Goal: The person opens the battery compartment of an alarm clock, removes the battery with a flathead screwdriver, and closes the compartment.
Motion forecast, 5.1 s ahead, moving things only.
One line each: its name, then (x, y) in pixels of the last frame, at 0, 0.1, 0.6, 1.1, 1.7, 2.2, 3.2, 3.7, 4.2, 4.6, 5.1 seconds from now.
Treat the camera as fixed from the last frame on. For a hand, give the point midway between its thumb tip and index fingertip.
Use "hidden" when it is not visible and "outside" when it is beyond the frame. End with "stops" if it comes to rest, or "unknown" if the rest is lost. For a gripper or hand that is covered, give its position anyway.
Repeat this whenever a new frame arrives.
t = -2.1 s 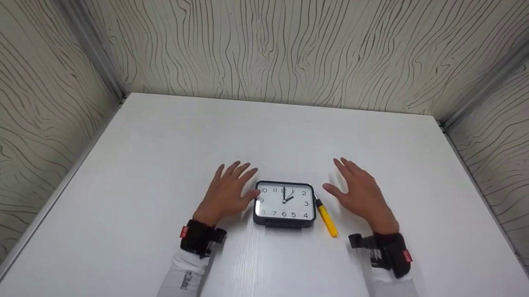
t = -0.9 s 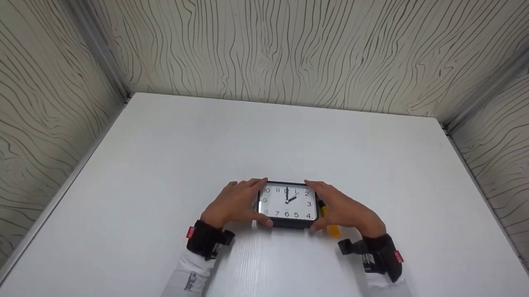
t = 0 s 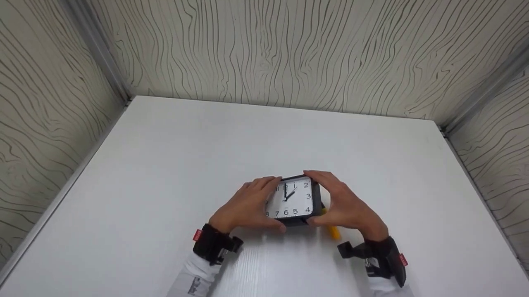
black rectangular alarm clock: (290, 200) (291, 198) (292, 190) (293, 187) (290, 190) (287, 188) (284, 200) (285, 205) stops
left hand: (290, 209) (290, 208) (288, 199) (290, 195) (290, 190) (292, 195) (273, 197) (269, 207) (270, 211) (280, 210) (285, 212)
right hand: (312, 203) (312, 202) (314, 193) (299, 207) (300, 202) (297, 207) (303, 211) (304, 213) (303, 214) (294, 222) (293, 222)

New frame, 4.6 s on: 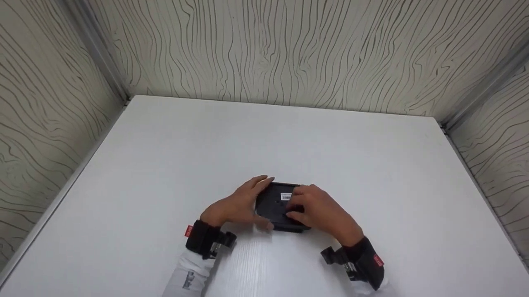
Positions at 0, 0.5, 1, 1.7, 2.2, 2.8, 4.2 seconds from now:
yellow-handled flathead screwdriver: (330, 227) (330, 227) (330, 227) (330, 227) (330, 227) (330, 227) (330, 187)
small black battery cover: (285, 212) (281, 210) (280, 211) (281, 209) (339, 194) (353, 199) hidden
right hand: (294, 220) (293, 220) (292, 220) (297, 213) (349, 204) (362, 212) (343, 193)

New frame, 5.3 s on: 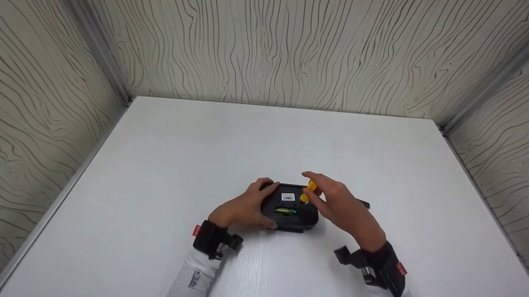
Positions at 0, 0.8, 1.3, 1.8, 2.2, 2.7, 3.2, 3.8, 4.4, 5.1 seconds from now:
yellow-handled flathead screwdriver: (307, 195) (305, 196) (302, 198) (307, 201) (319, 201) (327, 212) (335, 201) (336, 206) stops
left hand: (286, 210) (286, 210) (285, 210) (285, 210) (285, 211) (285, 210) (285, 210) (285, 210) (287, 209) (303, 225)
right hand: (309, 193) (305, 194) (302, 199) (310, 208) (326, 208) (342, 221) (351, 216) (343, 222) (342, 223) (339, 185)

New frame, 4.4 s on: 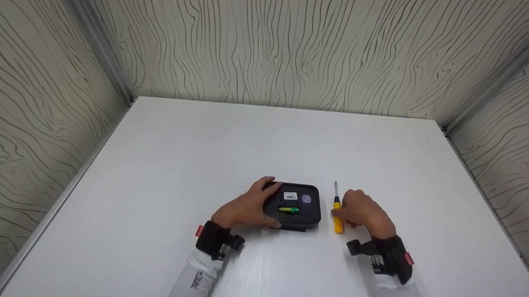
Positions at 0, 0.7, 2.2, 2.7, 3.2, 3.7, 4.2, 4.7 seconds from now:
green and gold battery: (289, 210) hidden (278, 195) (238, 186) (227, 192) stops
left hand: (288, 210) (305, 225) (280, 201) (242, 193) (229, 197) (228, 196) (261, 193) (288, 214)
right hand: (344, 223) (341, 185) (352, 180) (357, 182) (360, 184) (361, 190) (364, 213) (365, 216)

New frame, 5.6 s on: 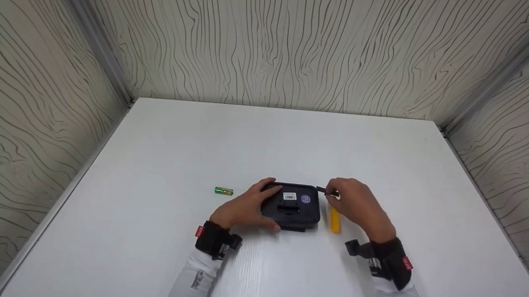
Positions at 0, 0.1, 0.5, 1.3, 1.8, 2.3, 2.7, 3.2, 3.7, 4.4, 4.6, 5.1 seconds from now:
black rectangular alarm clock: (289, 206) (289, 206) (289, 206) (289, 206) (289, 206) (288, 206) (289, 205) (289, 203) (291, 195) (291, 184) (295, 185) (288, 186)
small black battery cover: (325, 191) (321, 195) (286, 207) (284, 208) (283, 209) (285, 211) (287, 210) (288, 208) (285, 203) (280, 195) (285, 195) hidden
left hand: (288, 214) (288, 214) (289, 213) (288, 213) (288, 213) (288, 211) (288, 212) (287, 211) (294, 203) (290, 189) (291, 189) (285, 187)
right hand: (333, 205) (323, 207) (299, 218) (294, 216) (293, 216) (293, 215) (296, 213) (313, 209) (313, 199) (311, 200) (300, 209) (305, 203)

